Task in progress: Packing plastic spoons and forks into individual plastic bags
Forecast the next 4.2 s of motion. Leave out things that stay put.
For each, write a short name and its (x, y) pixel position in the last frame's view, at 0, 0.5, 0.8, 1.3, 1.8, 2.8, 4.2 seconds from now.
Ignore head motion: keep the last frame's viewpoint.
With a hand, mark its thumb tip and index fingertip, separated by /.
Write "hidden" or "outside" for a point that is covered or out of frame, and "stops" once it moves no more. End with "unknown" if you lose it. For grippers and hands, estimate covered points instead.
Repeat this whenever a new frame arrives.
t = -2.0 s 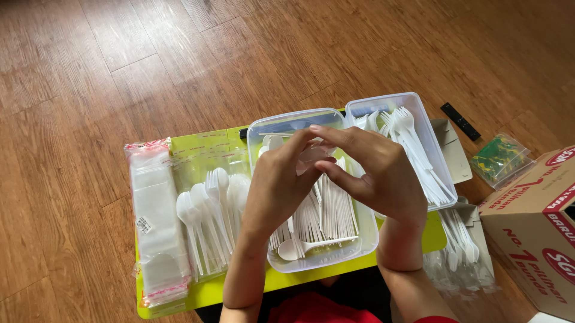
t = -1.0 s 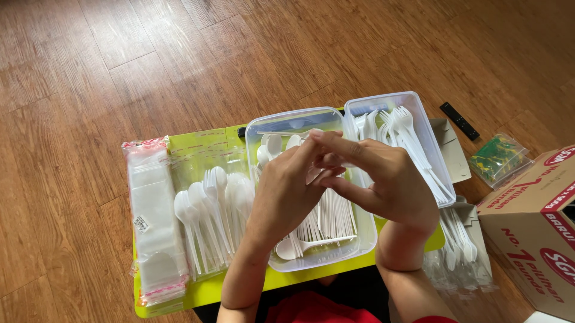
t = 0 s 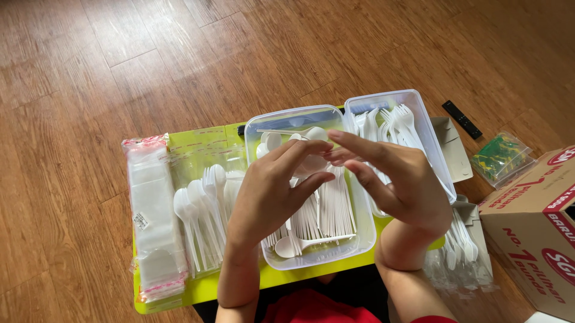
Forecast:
bagged white spoon and fork set: (311, 162) (179, 208) (182, 214) (194, 215) (183, 228) (209, 252) (482, 236)
left hand: (332, 174)/(326, 148) (177, 189)/(165, 181) (164, 193)/(156, 184) (210, 204)/(176, 186) (201, 243)/(177, 234) (199, 280)/(178, 272) unknown
right hand: (351, 169)/(337, 136) (399, 146)/(416, 105) (392, 135)/(384, 120) (375, 139)/(369, 128) (377, 204)/(374, 179) (213, 282)/(220, 246) (488, 237)/(479, 230)

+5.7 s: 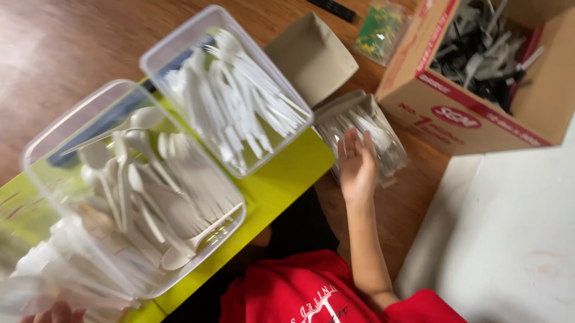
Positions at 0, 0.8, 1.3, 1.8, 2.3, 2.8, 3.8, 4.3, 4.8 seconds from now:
bagged white spoon and fork set: (22, 292) outside outside outside outside outside (426, 144) (376, 142) (378, 136)
left hand: (34, 306)/outside outside outside outside (99, 292)/(66, 297) (84, 292)/(62, 295) (83, 286)/(65, 285) unknown
right hand: (358, 142)/(365, 131) outside outside outside outside/(135, 320) outside (450, 166)/(458, 148) (386, 150)/(380, 153) (386, 154)/(376, 158)

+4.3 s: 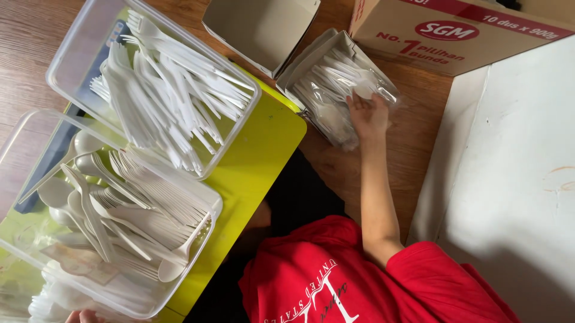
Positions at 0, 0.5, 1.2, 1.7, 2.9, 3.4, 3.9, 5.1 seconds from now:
bagged white spoon and fork set: hidden hidden outside outside (379, 78) (355, 73) (347, 83) hidden
right hand: (373, 92)/(368, 96) (366, 100)/(361, 105) outside outside (391, 84)/(390, 86) (364, 80)/(358, 80) (350, 93)/(353, 81) outside

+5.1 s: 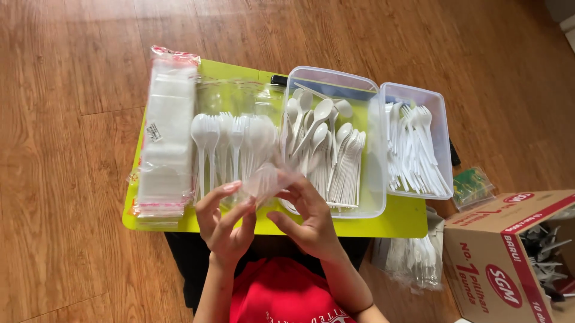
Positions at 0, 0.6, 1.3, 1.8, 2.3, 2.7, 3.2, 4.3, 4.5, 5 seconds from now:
bagged white spoon and fork set: (263, 184) (391, 209) (483, 261) (441, 250) (484, 243) hidden hidden hidden hidden hidden
bagged white spoon and fork set: hidden hidden hidden hidden (246, 122) (231, 148) (313, 208) (507, 255) (477, 259) (442, 245)
left hand: (254, 200)/(253, 202) (245, 165)/(234, 151) unknown
right hand: (268, 215)/(276, 177) (408, 218)/(408, 203) (480, 275)/(476, 275) (442, 259)/(437, 255) (504, 263)/(491, 239) (379, 252)/(375, 213) (299, 218)/(296, 206) (511, 281)/(509, 274) (475, 275)/(471, 276) (433, 252)/(431, 252)

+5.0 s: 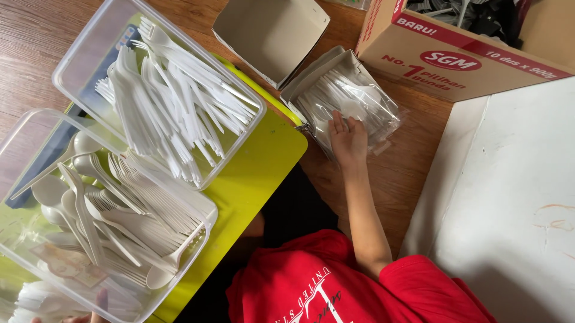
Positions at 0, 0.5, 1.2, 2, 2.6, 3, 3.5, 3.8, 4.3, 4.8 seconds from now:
bagged white spoon and fork set: hidden outside outside outside (390, 103) (350, 112) (347, 112) hidden hidden hidden
right hand: (351, 119)/(350, 120) (318, 128)/(320, 107) (216, 223)/(229, 184) outside (406, 119)/(404, 114) (357, 123)/(345, 123) (351, 134)/(342, 119) (300, 183)/(303, 147) outside outside

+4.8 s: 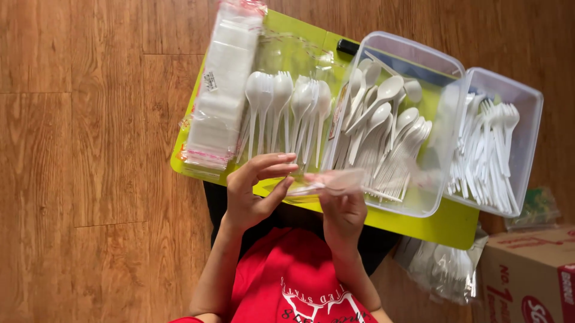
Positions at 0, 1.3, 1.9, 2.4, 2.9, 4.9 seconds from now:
bagged white spoon and fork set: (332, 183) (494, 287) (517, 275) hidden hidden hidden
bagged white spoon and fork set: hidden hidden hidden (261, 105) (307, 168) (498, 259)
right hand: (318, 193)/(325, 189) (485, 283)/(484, 282) (513, 271)/(505, 265) (430, 215)/(432, 199) (298, 190)/(302, 172) (496, 262)/(489, 258)

